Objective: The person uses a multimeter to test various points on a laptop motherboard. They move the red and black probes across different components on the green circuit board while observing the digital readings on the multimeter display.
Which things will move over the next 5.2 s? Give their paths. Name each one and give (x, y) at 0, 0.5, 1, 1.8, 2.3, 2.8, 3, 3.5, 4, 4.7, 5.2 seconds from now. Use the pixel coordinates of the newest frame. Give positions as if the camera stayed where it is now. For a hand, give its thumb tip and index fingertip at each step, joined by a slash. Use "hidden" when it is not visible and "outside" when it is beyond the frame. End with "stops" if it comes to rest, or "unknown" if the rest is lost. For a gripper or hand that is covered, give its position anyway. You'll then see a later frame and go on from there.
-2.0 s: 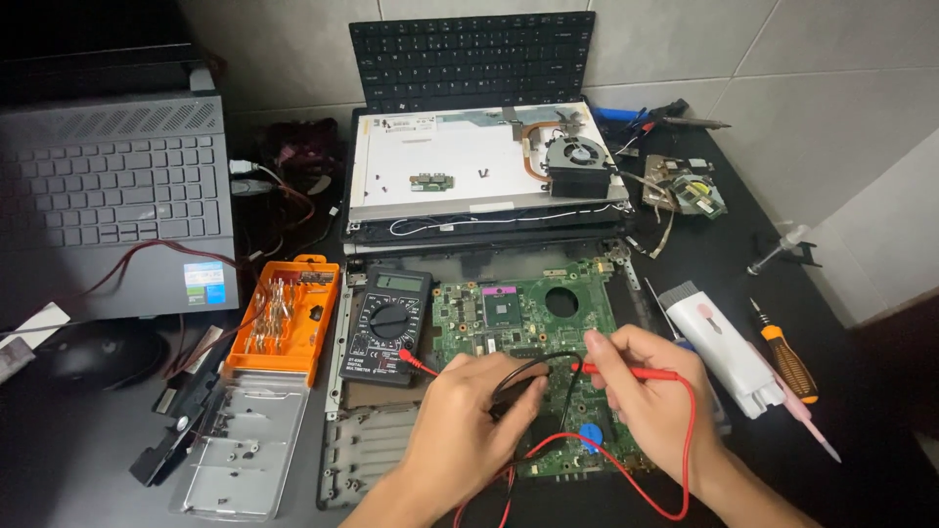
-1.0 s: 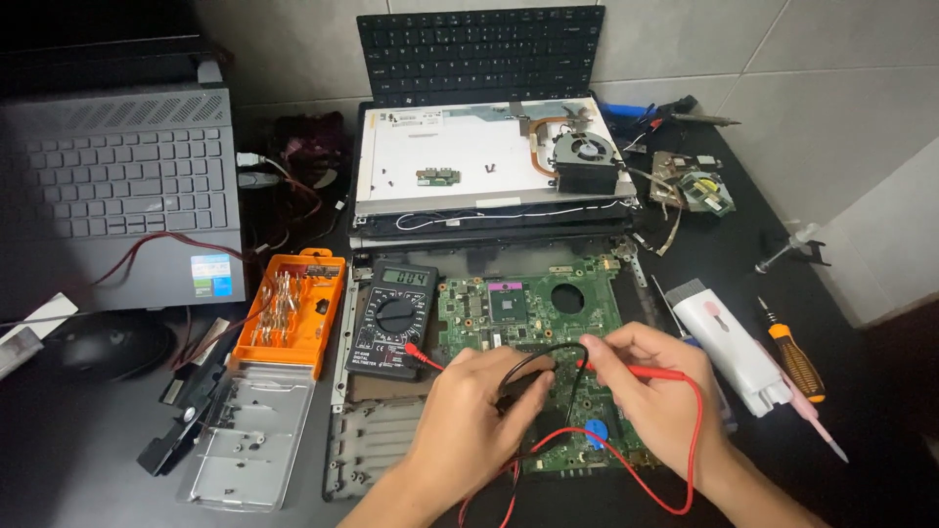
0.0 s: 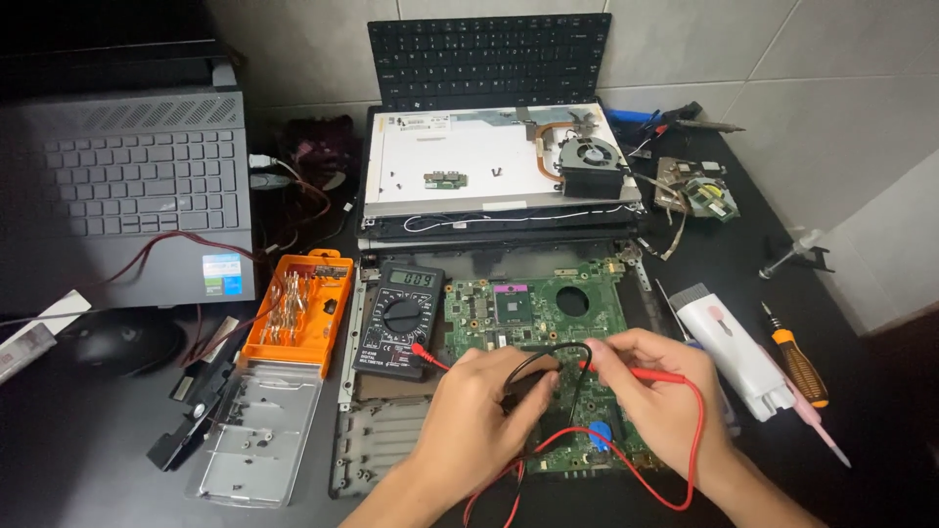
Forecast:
black multimeter probe: (524, 380) (519, 376) (491, 367) (507, 370) (510, 380) stops
left hand: (551, 379)/(559, 377) (547, 372)/(555, 377) (516, 342)/(524, 368) (543, 366)/(544, 367) (547, 373)/(544, 385) stops
right hand: (593, 350)/(589, 364) (582, 362)/(589, 364) (606, 343)/(603, 375) (600, 341)/(601, 385) (599, 340)/(602, 384) (599, 342)/(604, 387) stops

